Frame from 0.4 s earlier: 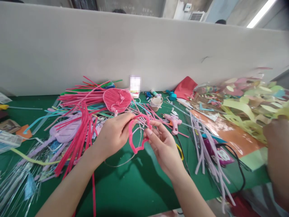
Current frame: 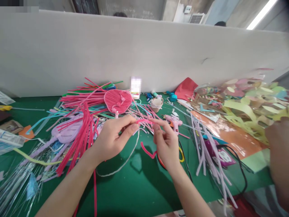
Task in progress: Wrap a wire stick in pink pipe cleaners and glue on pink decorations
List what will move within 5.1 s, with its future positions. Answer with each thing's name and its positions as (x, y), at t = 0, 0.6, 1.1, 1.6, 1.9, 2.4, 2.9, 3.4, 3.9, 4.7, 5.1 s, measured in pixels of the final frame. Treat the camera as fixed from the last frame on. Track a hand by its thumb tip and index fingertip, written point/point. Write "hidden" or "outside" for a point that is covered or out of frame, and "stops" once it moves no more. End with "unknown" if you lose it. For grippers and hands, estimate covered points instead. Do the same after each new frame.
wire hoop frame with pink handle: (118, 153) (126, 150) (123, 147) (121, 150) (117, 146) (118, 150) (123, 153) (118, 156) (119, 166) (122, 156) (120, 155)
bent pink pipe cleaner: (150, 136) (153, 136) (168, 131) (159, 147) (172, 126) (154, 122) (154, 120) (158, 127) (165, 118) (143, 100) (154, 114)
left hand: (137, 124)/(134, 135) (140, 126)/(138, 137) (142, 122)/(143, 126) (143, 122)/(142, 126) (135, 114)/(137, 119) (136, 116)/(139, 115) (140, 118)/(141, 123) (139, 119)/(140, 119) (147, 126)/(149, 130) (134, 118)/(133, 117) (138, 120)/(134, 121)
right hand: (155, 124)/(149, 122) (158, 131)/(152, 131) (172, 128)/(169, 137) (166, 139)/(160, 141) (185, 131)/(178, 131) (164, 118)/(162, 123) (159, 115)/(157, 118) (166, 126)/(164, 129) (171, 113)/(170, 115) (148, 95)/(147, 100) (156, 108)/(163, 115)

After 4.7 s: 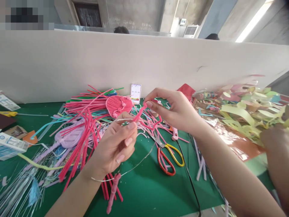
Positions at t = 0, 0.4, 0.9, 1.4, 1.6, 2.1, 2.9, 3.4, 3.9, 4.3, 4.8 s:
bent pink pipe cleaner: (144, 107) (154, 120) (145, 118) (140, 122) (133, 145) (126, 140) (130, 146) (141, 154) (140, 105) (149, 94) (116, 105)
left hand: (137, 123)/(136, 122) (140, 125)/(137, 126) (139, 122)/(136, 124) (139, 123)/(138, 123) (139, 124)/(138, 124) (138, 124)/(136, 123) (137, 119)/(136, 123) (137, 117)/(135, 122) (146, 125)/(142, 129) (146, 129)/(143, 132) (142, 124)/(140, 124)
right hand: (148, 103)/(147, 107) (156, 114)/(162, 120) (149, 109)/(152, 110) (145, 122)/(137, 120) (147, 125)/(137, 120) (143, 127)/(139, 121) (142, 129)/(136, 131) (145, 134)/(136, 132) (144, 111)/(142, 123) (138, 108)/(138, 116) (148, 126)/(139, 125)

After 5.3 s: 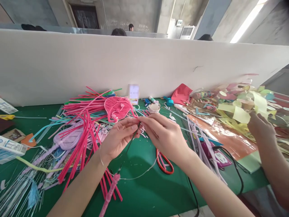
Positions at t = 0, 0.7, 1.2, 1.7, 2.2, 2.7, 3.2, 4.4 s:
wire hoop frame with pink handle: (126, 156) (136, 148) (148, 147) (146, 154) (143, 153) (138, 153) (138, 155) (148, 164)
bent pink pipe cleaner: (126, 102) (129, 101) (193, 100) (176, 104) (154, 138) (131, 152) (119, 155) (177, 141)
left hand: (140, 126)/(139, 123) (145, 129)/(152, 117) (147, 119)/(144, 107) (147, 120)/(145, 121) (142, 120)/(140, 122) (137, 120)/(134, 124) (136, 120)/(133, 124) (145, 133)/(142, 135)
right hand: (147, 124)/(138, 121) (142, 126)/(140, 112) (161, 122)/(153, 111) (147, 111)/(151, 126) (147, 122)/(141, 130) (137, 133)/(130, 129) (155, 133)/(152, 132) (145, 130)/(148, 133)

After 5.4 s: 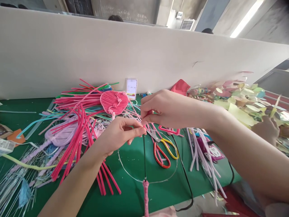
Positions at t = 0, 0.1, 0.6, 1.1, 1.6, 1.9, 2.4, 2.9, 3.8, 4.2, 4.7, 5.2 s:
wire hoop frame with pink handle: (145, 160) (144, 159) (143, 157) (136, 156) (132, 155) (132, 155) (133, 159) (128, 161) (140, 155) (138, 158) (138, 165) (140, 159)
bent pink pipe cleaner: (165, 128) (155, 124) (152, 141) (148, 150) (142, 156) (135, 152) (139, 144) (143, 136) (143, 119) (147, 118) (143, 109) (152, 93)
left hand: (148, 131)/(145, 136) (149, 131)/(144, 135) (144, 124)/(139, 131) (136, 121)/(131, 127) (129, 118)/(124, 125) (131, 118)/(126, 124) (133, 122)/(129, 128) (132, 124)/(127, 132) (138, 121)/(135, 126) (138, 122)/(135, 128) (141, 128)/(139, 130) (147, 127)/(141, 125)
right hand: (148, 117)/(149, 124) (151, 117)/(152, 126) (153, 142)/(142, 134) (217, 138)/(209, 126) (161, 150)/(162, 153) (156, 153)/(144, 146) (146, 143)/(137, 145) (147, 132)/(145, 127) (142, 127)/(141, 127) (145, 129)/(139, 130) (146, 126)/(135, 130) (151, 119)/(148, 125)

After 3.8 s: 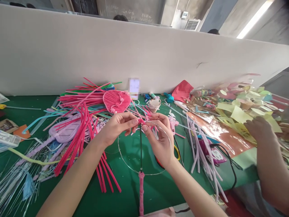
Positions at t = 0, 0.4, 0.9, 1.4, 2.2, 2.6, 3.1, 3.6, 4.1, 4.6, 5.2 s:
wire hoop frame with pink handle: (141, 154) (139, 157) (140, 164) (141, 158) (133, 165) (129, 160) (129, 166) (131, 169) (134, 165) (131, 166) (133, 169)
bent pink pipe cleaner: (145, 119) (149, 118) (146, 108) (155, 93) (142, 108) (140, 114) (144, 123) (145, 123) (165, 122) (159, 119) (151, 126)
left hand: (140, 120)/(137, 125) (140, 122)/(137, 127) (143, 128)/(141, 129) (149, 127)/(143, 124) (150, 130)/(146, 127) (136, 128)/(137, 125) (132, 147)/(130, 154) (142, 141)/(140, 156) (133, 127)/(126, 126) (130, 128)/(125, 135) (133, 131)/(128, 139)
right hand: (144, 126)/(143, 127) (147, 129)/(141, 129) (148, 125)/(138, 129) (154, 119)/(150, 125) (146, 126)/(146, 130) (145, 125)/(144, 128) (140, 130)/(140, 134) (142, 132)/(140, 135) (132, 132)/(130, 134) (145, 143)/(132, 141) (147, 132)/(147, 137)

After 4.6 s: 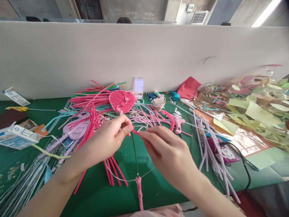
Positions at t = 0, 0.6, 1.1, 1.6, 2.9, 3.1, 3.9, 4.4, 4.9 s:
bent pink pipe cleaner: (163, 116) (154, 123) (154, 124) (142, 140) (156, 124) (152, 118) (168, 126) (148, 119) (147, 109)
left hand: (134, 125)/(130, 131) (137, 128)/(133, 135) (140, 128)/(139, 132) (134, 125)/(134, 128) (137, 127)/(133, 129) (137, 127)/(133, 130) (139, 129)/(136, 131) (136, 129)/(136, 125) (139, 128)/(136, 130)
right hand: (149, 139)/(137, 137) (151, 128)/(150, 133) (154, 125)/(154, 132) (146, 144)/(137, 143) (174, 157)/(168, 148) (171, 129)/(166, 127) (140, 133)/(140, 133) (137, 129)/(136, 129) (138, 129)/(138, 129)

